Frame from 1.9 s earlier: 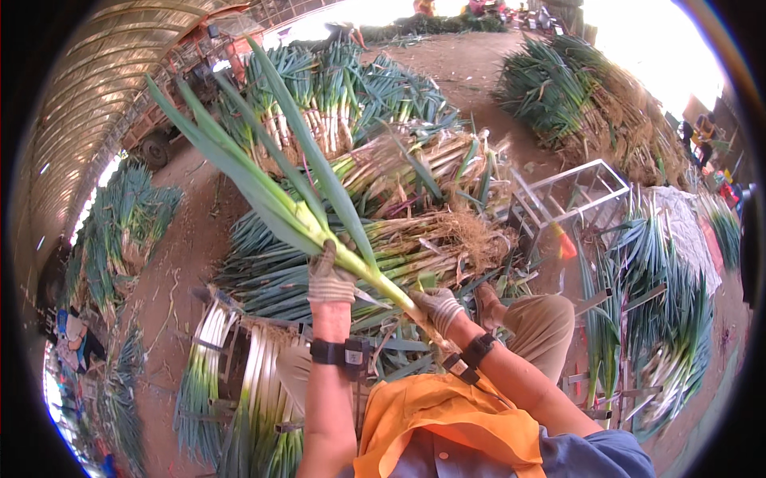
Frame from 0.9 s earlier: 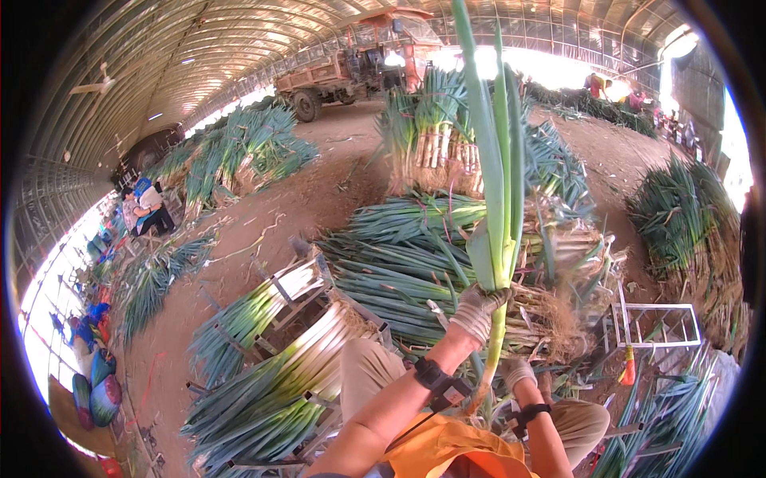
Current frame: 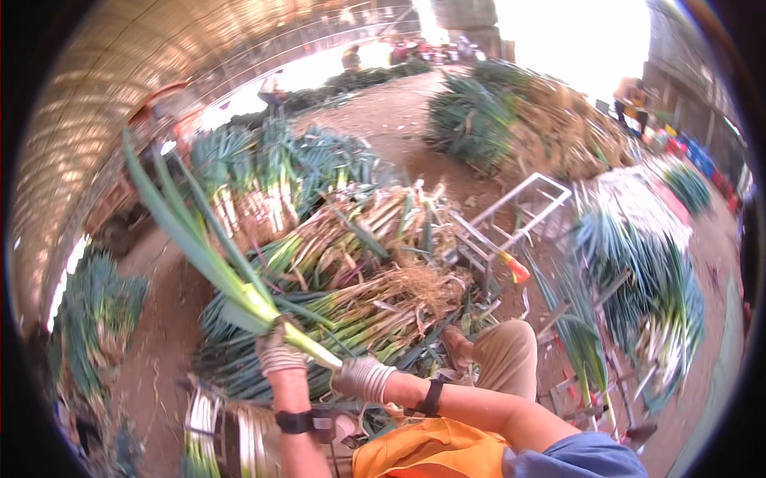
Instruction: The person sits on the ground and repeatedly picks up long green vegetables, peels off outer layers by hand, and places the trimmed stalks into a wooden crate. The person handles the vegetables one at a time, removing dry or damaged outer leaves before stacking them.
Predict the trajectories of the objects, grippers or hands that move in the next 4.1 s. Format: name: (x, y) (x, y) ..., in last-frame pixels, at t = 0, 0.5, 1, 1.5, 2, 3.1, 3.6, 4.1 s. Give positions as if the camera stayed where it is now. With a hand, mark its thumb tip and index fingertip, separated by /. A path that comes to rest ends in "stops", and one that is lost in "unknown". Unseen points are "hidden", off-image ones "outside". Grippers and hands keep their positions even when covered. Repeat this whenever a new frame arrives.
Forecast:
slender green onion: (278, 326) (256, 313) (231, 316) (258, 369) (272, 401) (270, 358) (270, 355) (281, 376)
left hand: (285, 316)/(280, 310) (252, 298)/(242, 291) (205, 287)/(203, 290) (248, 344)/(252, 350) (264, 378)/(269, 384) (258, 349)/(264, 339) (257, 348)/(266, 337) (282, 372)/(280, 371)
right hand: (352, 380)/(350, 378) (426, 409)/(424, 404) (389, 394)/(383, 374) (379, 408)/(373, 403) (445, 418)/(442, 417) (357, 418)/(351, 402) (349, 402)/(351, 411) (366, 334)/(367, 335)

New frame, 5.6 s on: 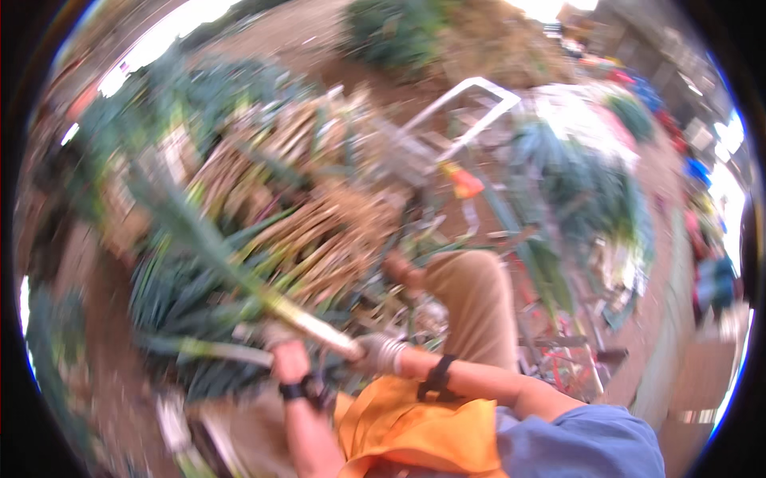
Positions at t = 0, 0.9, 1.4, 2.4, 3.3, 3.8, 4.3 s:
thick green onion with fanned leaves: (269, 299) (276, 305) (293, 302) (290, 299) (139, 320) (151, 324) (142, 351)
left hand: (276, 330)/(273, 323) (260, 300)/(277, 297) (324, 331)/(331, 332) (341, 359)/(343, 362) (107, 292)/(109, 283) (111, 291)/(126, 281) (96, 302)/(117, 307)
right hand: (351, 368)/(351, 357) (357, 376)/(357, 366) (363, 366)/(365, 360) (361, 346)/(360, 343) (366, 358)/(358, 355) (309, 338)/(303, 351) (372, 351)/(377, 342)

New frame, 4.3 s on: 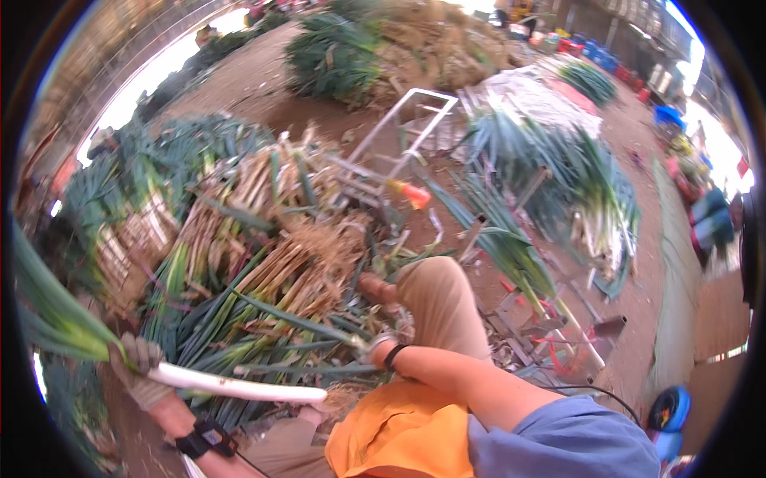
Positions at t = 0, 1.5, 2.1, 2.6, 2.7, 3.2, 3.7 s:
thick green onion with fanned leaves: (150, 368) (190, 334) (203, 333) (154, 340) (156, 353) (200, 347) (237, 351)
left hand: (113, 334)/(129, 336) (157, 322)/(162, 304) (164, 314)/(176, 303) (129, 326)/(128, 323) (134, 328)/(131, 328) (173, 338)/(176, 320) (218, 331)/(219, 330)
right hand: (360, 365)/(366, 357) (309, 378)/(290, 366) (326, 378)/(324, 365) (379, 361)/(372, 350) (358, 357)/(344, 338) (312, 382)/(295, 364) (338, 394)/(335, 385)

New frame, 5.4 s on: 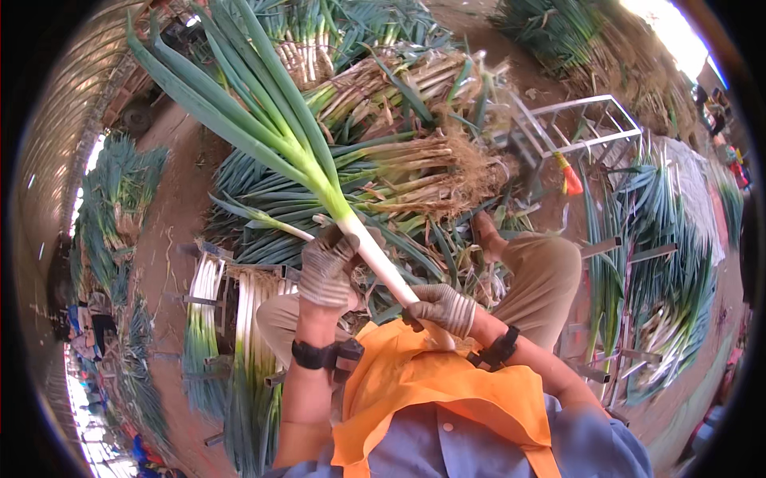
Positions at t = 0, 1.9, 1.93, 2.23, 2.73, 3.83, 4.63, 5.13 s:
thick green onion with fanned leaves: (339, 209) (343, 178) (332, 175) (299, 199) (308, 199) (336, 184) (304, 175) (264, 200)
left hand: (354, 238)/(363, 222) (343, 240)/(341, 224) (336, 227)/(333, 210) (298, 209)/(301, 183) (317, 211)/(318, 187) (363, 230)/(358, 233) (380, 257)/(379, 260) (265, 202)/(281, 167)
right hand: (410, 305)/(400, 305) (388, 279)/(384, 259) (389, 271)/(389, 251) (381, 268)/(380, 256) (385, 272)/(384, 259) (391, 275)/(387, 255) (384, 256)/(383, 242) (347, 255)/(343, 238)

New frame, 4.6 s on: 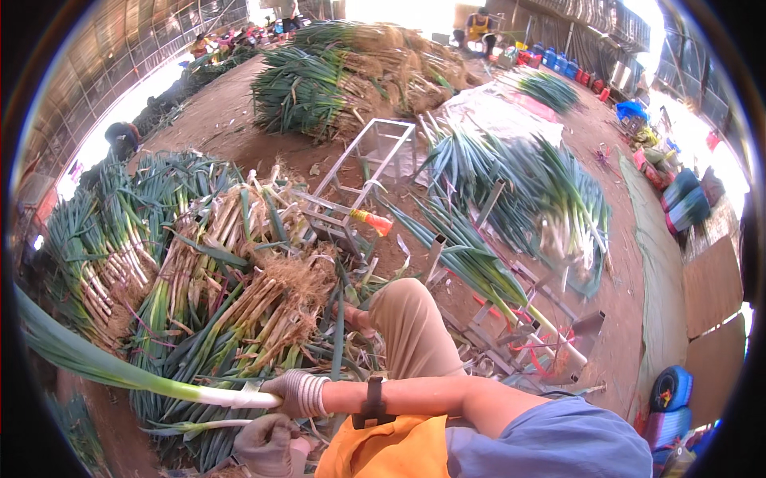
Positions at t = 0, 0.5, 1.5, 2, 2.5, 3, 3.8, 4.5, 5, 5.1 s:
thick green onion with fanned leaves: (180, 390) (166, 427) (182, 406) (178, 393) (146, 415) (164, 397) (161, 401) (125, 420) (157, 417) (161, 417)
left hand: (265, 417)/(268, 417) (166, 429)/(159, 399) (178, 398)/(170, 374) (173, 386)/(160, 365) (141, 398)/(130, 386) (162, 386)/(148, 378) (148, 392)/(135, 388) (106, 419)/(104, 397) (145, 407)/(138, 391) (150, 406)/(142, 391)
right hand: (274, 410)/(266, 400) (243, 431)/(233, 421) (243, 412)/(237, 395) (253, 405)/(257, 400) (303, 373)/(295, 362) (231, 407)/(231, 397) (304, 420)/(304, 414) (267, 429)/(247, 416) (275, 419)/(266, 408) (279, 420)/(272, 409)

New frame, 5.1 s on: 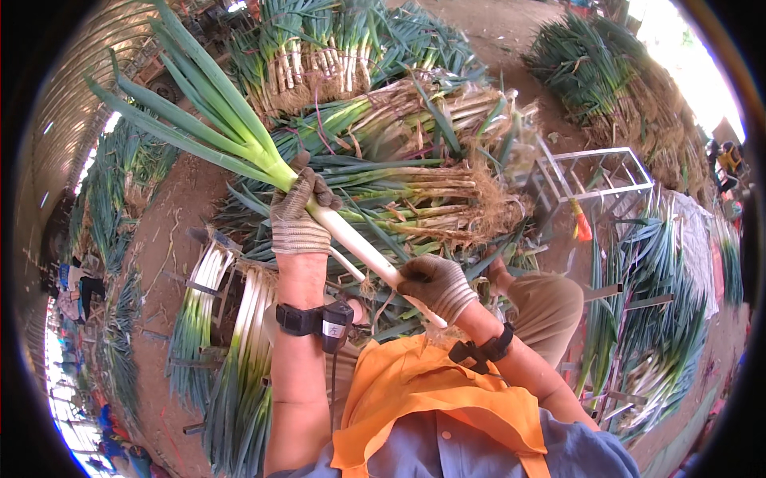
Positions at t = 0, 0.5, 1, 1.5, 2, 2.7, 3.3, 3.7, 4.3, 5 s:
slender green onion: (336, 256) (336, 256) (336, 256) (336, 256) (336, 256) (336, 256) (336, 256) (255, 202) (272, 225) (293, 245)
thick green onion with fanned leaves: (299, 194) (307, 198) (313, 200) (330, 209) (268, 192) (254, 260) (259, 257) (263, 255) (317, 248) (339, 244)
left hand: (307, 176)/(307, 158) (318, 178)/(311, 164) (314, 178)/(313, 168) (338, 191)/(331, 182) (252, 157)/(247, 155) (231, 241)/(236, 237) (244, 241)/(250, 236) (234, 253)/(257, 239) (296, 242)/(314, 230) (298, 234)/(329, 215)
right hand: (401, 290)/(403, 275) (401, 298)/(400, 286) (404, 309)/(405, 302) (397, 335)/(396, 328) (423, 317)/(421, 312) (411, 334)/(405, 330) (423, 273)/(425, 270) (338, 263)/(342, 260) (405, 291)/(400, 282) (441, 327)/(437, 308)

